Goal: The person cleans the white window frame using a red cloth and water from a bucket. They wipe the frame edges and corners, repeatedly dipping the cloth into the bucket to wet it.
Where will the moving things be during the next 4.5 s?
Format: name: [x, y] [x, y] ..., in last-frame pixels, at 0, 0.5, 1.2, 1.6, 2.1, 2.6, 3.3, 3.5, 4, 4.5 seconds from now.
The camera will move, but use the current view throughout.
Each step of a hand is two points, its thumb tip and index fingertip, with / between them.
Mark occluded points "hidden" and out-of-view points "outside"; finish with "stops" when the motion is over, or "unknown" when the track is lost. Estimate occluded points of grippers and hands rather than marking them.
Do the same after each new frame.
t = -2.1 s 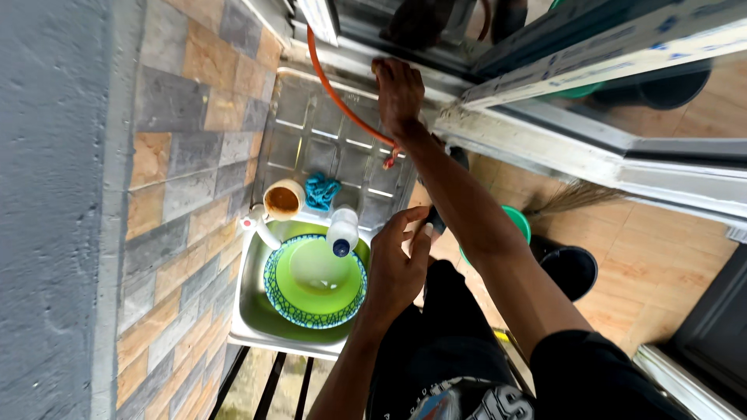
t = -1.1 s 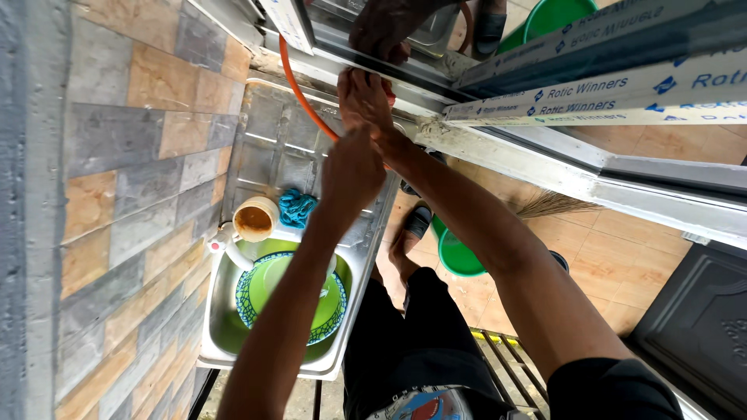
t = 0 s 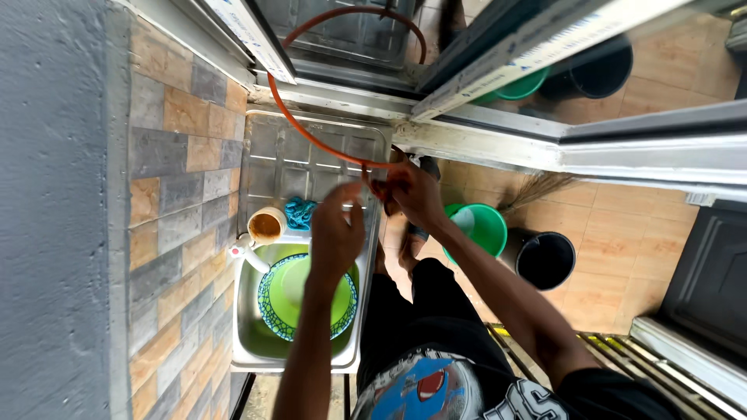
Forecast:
red patterned cloth: [385, 190] [492, 290] [663, 347] [619, 308] [602, 246] [598, 246] [593, 246] [596, 242] stops
left hand: [355, 202]/[357, 185] [478, 298]/[478, 284] [693, 391]/[692, 385] [655, 331]/[655, 325] [608, 283]/[606, 279] [604, 265]/[602, 263] [594, 242]/[589, 242] [599, 250]/[599, 246] [608, 258]/[605, 256] [602, 258]/[600, 257]
right hand: [388, 185]/[390, 180] [509, 283]/[507, 272] [631, 359]/[644, 340] [617, 309]/[623, 303] [610, 252]/[612, 249] unknown

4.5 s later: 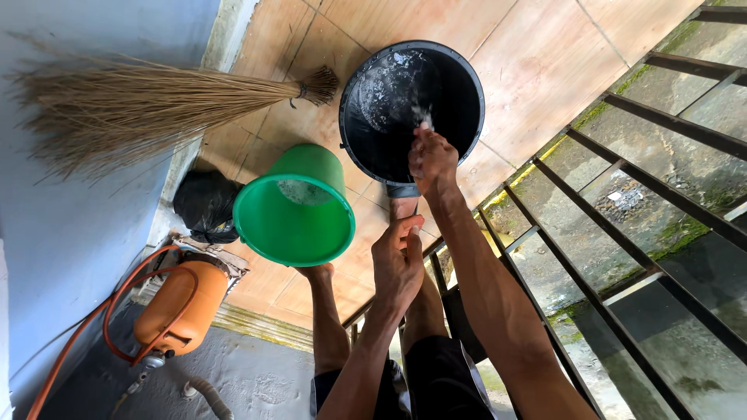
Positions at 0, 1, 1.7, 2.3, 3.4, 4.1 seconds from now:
red patterned cloth: [419, 140] [400, 174] [278, 271] [279, 280] [540, 322] outside
left hand: [415, 228]/[420, 218] [390, 243]/[384, 224] [277, 285]/[263, 276] [276, 304]/[267, 298] outside outside
right hand: [426, 126]/[420, 135] [416, 167]/[409, 156] [280, 277]/[286, 263] [288, 265]/[282, 250] [574, 279]/[550, 317] outside

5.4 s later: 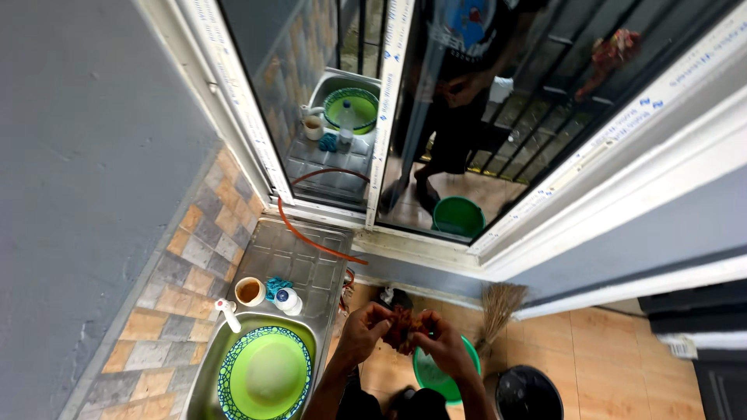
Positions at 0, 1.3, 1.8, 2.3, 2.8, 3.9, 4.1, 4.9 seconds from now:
red patterned cloth: [403, 328] [359, 175] outside outside outside outside outside outside
left hand: [389, 323]/[389, 319] [313, 195]/[307, 185] [232, 71]/[205, 43] [217, 66]/[189, 27] [222, 74]/[197, 21] [224, 73]/[201, 24] [223, 77]/[198, 27] [218, 77]/[194, 30]
right hand: [413, 334]/[414, 324] [376, 177]/[368, 170] outside [244, 18]/outside outside outside outside outside

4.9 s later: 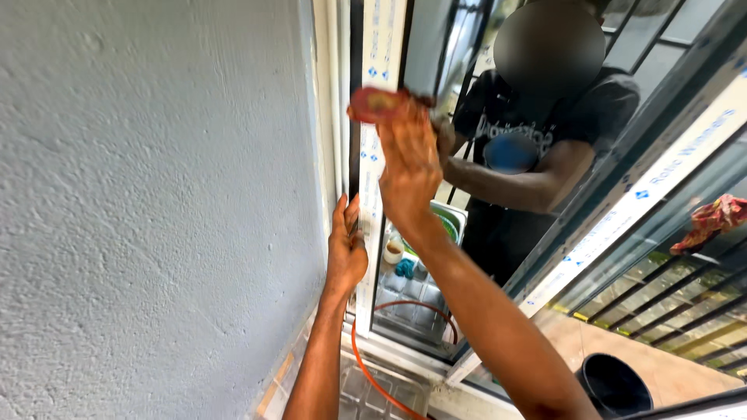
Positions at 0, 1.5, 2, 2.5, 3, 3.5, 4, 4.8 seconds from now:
red patterned cloth: [378, 106] [376, 299] [385, 326] [386, 365] [398, 383] [359, 225] [354, 237] [359, 242]
left hand: [356, 239]/[345, 196] [355, 293]/[347, 255] [359, 305]/[351, 272] [362, 302]/[353, 278] [351, 304]/[350, 267] [349, 307]/[352, 263] [347, 310]/[352, 270] [349, 269]/[361, 261]
right hand: [396, 141]/[386, 119] [378, 315]/[372, 304] [383, 344]/[376, 335] [391, 382]/[386, 369] [410, 384]/[399, 375] [363, 251]/[353, 240] [365, 267]/[356, 242] [345, 260]/[367, 233]

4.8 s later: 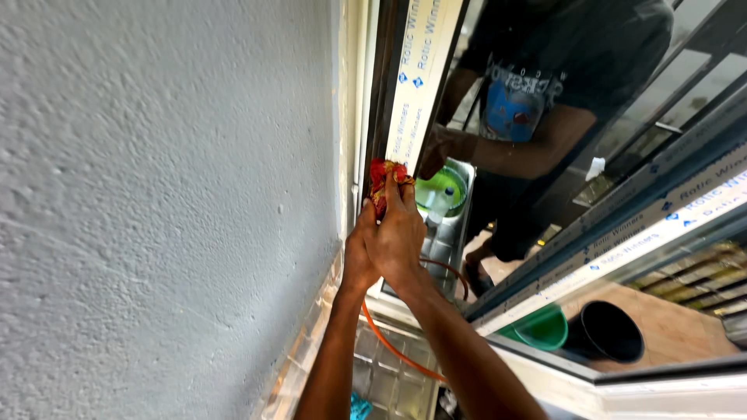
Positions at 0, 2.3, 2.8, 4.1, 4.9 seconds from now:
red patterned cloth: [385, 180] outside [355, 184] [310, 36] [327, 159]
left hand: [370, 211]/[383, 201] [361, 243]/[367, 202] [360, 245]/[360, 207] [358, 238]/[354, 200] [315, 209]/[309, 155]
right hand: [368, 202]/[395, 168] outside [390, 197]/[375, 177] [326, 45]/[323, 10] [337, 165]/[330, 154]

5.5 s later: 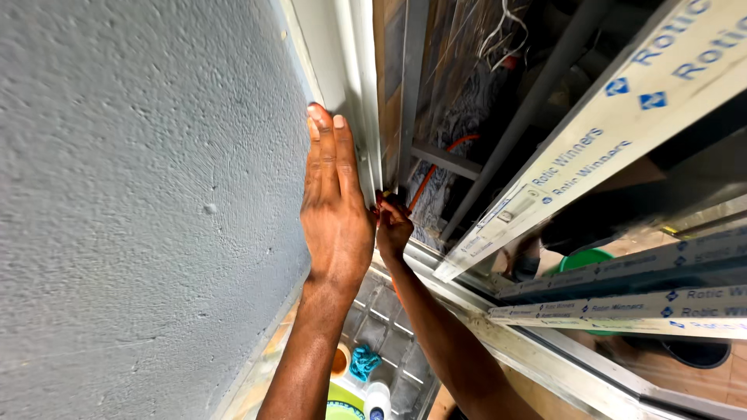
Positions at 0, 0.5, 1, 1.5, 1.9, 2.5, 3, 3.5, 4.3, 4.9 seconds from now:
red patterned cloth: [381, 207] [377, 226] [378, 228] [362, 194] [370, 154] hidden hidden hidden hidden hidden
left hand: [335, 181]/[336, 118] [335, 181]/[334, 115] [334, 213]/[338, 132] [339, 225]/[331, 134] [351, 194]/[345, 72] unknown
right hand: [383, 208]/[380, 203] [376, 214]/[375, 215] [383, 218]/[381, 218] [370, 184]/[365, 174] [372, 145]/[366, 131] unknown

